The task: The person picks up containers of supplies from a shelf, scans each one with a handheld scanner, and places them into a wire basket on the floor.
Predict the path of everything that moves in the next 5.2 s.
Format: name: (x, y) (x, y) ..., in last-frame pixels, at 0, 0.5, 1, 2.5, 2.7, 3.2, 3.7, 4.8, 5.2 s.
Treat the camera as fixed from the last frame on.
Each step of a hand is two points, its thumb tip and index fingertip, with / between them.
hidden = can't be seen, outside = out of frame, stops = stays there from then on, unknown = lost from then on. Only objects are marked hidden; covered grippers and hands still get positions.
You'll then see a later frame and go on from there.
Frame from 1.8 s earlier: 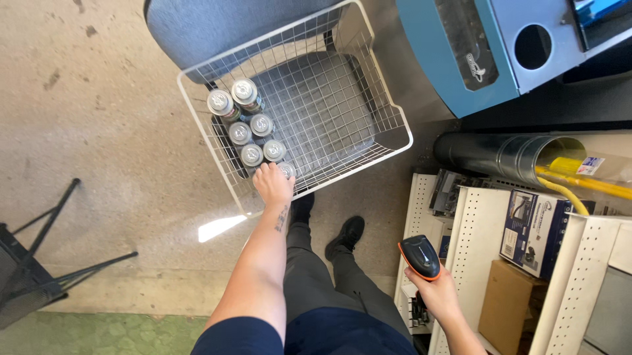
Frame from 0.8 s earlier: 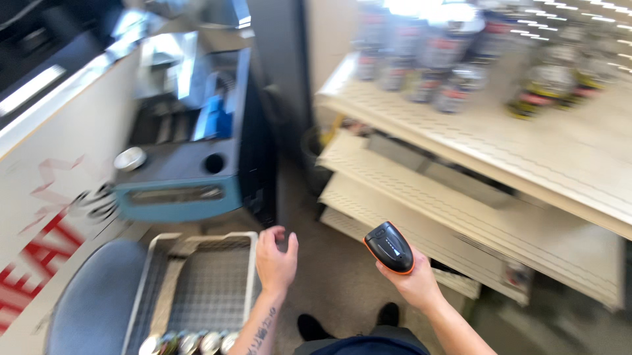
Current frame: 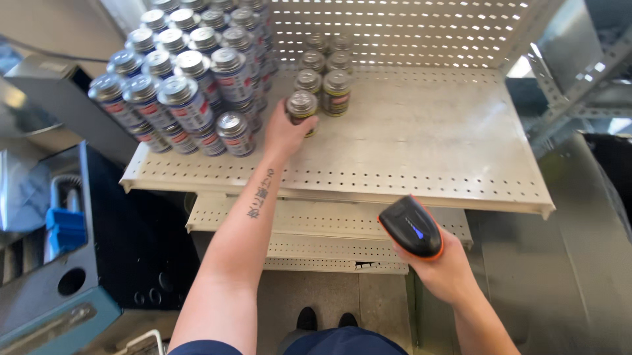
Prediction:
black and orange barcode scanner: (411, 228) (428, 165) (426, 181) (182, 347) (180, 353) outside (196, 351) (177, 335) (263, 260)
yellow-label can with silver lid: (302, 109) (324, 97) (342, 101) outside outside outside outside outside outside
left hand: (316, 120)/(291, 101) (323, 81)/(322, 82) (337, 83)/(343, 86) outside outside outside outside outside (172, 297)/(159, 287)
right hand: (395, 249)/(400, 233) (430, 194)/(446, 178) (468, 199)/(474, 201) outside outside outside outside outside/(181, 340) (250, 280)/(261, 238)

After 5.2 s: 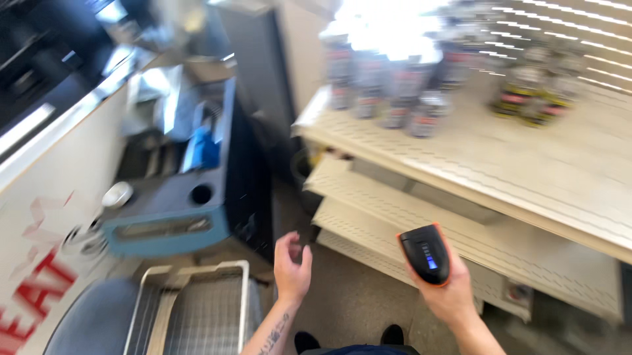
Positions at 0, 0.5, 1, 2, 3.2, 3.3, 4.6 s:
black and orange barcode scanner: (426, 254) outside outside outside (316, 242) (293, 256) (277, 290)
yellow-label can with silver lid: (515, 92) (515, 92) (525, 94) (597, 117) (238, 318) (209, 334) outside
left hand: (307, 250)/(297, 237) (537, 123)/(510, 87) (536, 111)/(514, 90) (589, 96)/(578, 90) (264, 314)/(237, 305) (236, 331)/(210, 324) outside
right hand: (406, 269)/(429, 232) outside outside outside (310, 262)/(313, 255) (291, 275)/(292, 269) (277, 311)/(279, 300)

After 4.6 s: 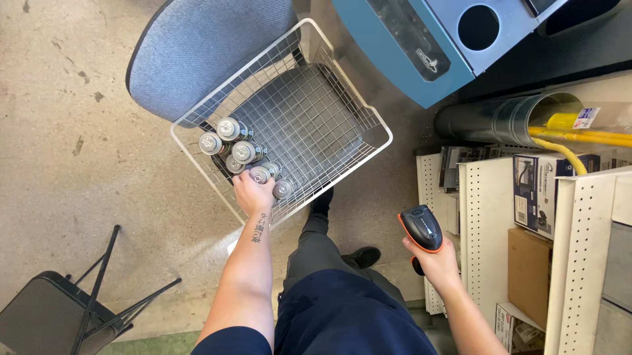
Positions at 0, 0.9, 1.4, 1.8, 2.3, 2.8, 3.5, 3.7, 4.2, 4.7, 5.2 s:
black and orange barcode scanner: (421, 229) (421, 234) (542, 322) outside outside outside outside outside outside (539, 345) (445, 259)
yellow-label can with silver lid: outside outside outside outside outside outside outside outside outside (378, 259) (274, 199)
left hand: (273, 182)/(250, 172) (276, 182)/(254, 177) (448, 189)/(448, 179) outside outside outside outside outside outside (395, 274)/(375, 248) (287, 205)/(264, 198)
right hand: (402, 243)/(411, 236) (403, 249)/(411, 243) (517, 334)/(536, 324) outside outside outside outside outside outside (499, 354)/(514, 348) (428, 280)/(437, 265)

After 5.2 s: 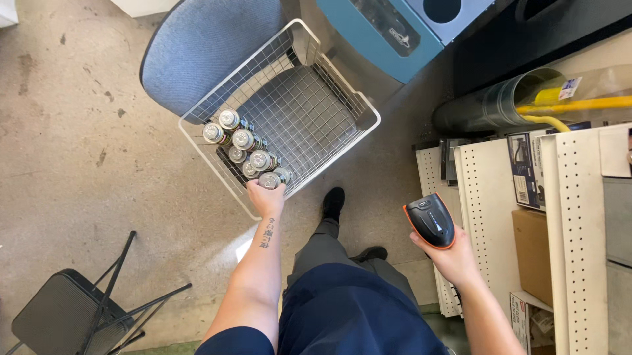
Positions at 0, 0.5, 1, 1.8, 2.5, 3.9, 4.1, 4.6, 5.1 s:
black and orange barcode scanner: (430, 221) (420, 220) (417, 218) (473, 220) outside outside outside outside outside
left hand: (282, 188)/(260, 182) (286, 181)/(266, 179) (288, 173)/(264, 176) (311, 166)/(300, 162) outside outside outside outside outside
right hand: (415, 243)/(422, 227) (405, 235)/(413, 231) (402, 234)/(410, 231) (450, 228)/(476, 205) outside outside outside outside outside

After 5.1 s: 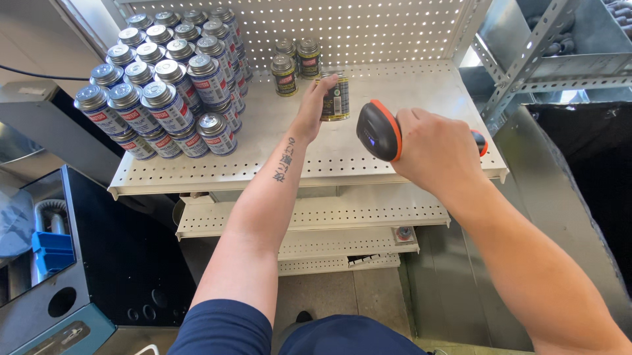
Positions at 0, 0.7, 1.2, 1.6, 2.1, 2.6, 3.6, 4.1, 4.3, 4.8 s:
black and orange barcode scanner: (380, 131) (349, 197) (203, 325) outside outside outside (186, 257) (378, 199) (392, 199) (396, 158)
yellow-label can with silver lid: (334, 97) (278, 186) outside outside outside outside hidden hidden hidden hidden
left hand: (335, 78)/(336, 76) (293, 191)/(286, 172) outside/(131, 353) outside outside outside (111, 289)/(99, 281) (264, 121)/(259, 102) (291, 86)/(268, 71) (299, 74)/(283, 69)
right hand: (410, 152)/(409, 138) (331, 229)/(329, 213) (207, 347)/(189, 324) outside outside outside (184, 279)/(182, 249) (364, 214)/(374, 185) (381, 215)/(390, 190) (387, 178)/(399, 158)

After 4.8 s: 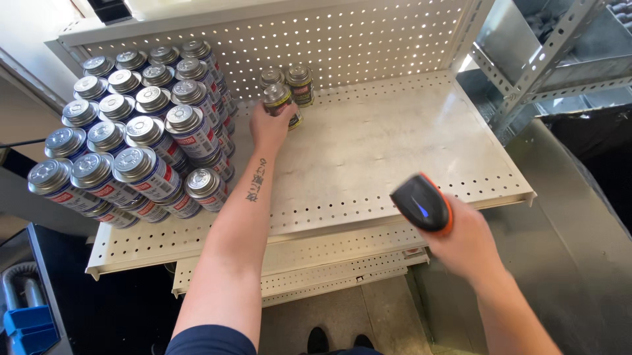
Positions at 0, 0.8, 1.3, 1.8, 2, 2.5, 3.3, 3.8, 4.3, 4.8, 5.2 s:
black and orange barcode scanner: (423, 204) (413, 183) (381, 210) outside outside outside outside outside outside (340, 256) (402, 193)
yellow-label can with silver lid: (280, 105) (318, 121) (296, 182) outside outside outside outside outside outside hidden hidden
left hand: (296, 110)/(276, 105) (323, 101)/(320, 99) (302, 184)/(291, 164) outside outside outside outside outside outside (238, 237)/(231, 226) (292, 92)/(273, 78)
right hand: (416, 228)/(425, 203) (455, 200)/(451, 187) (372, 242)/(375, 213) outside outside outside outside outside outside (339, 276)/(333, 244) (403, 209)/(402, 184)

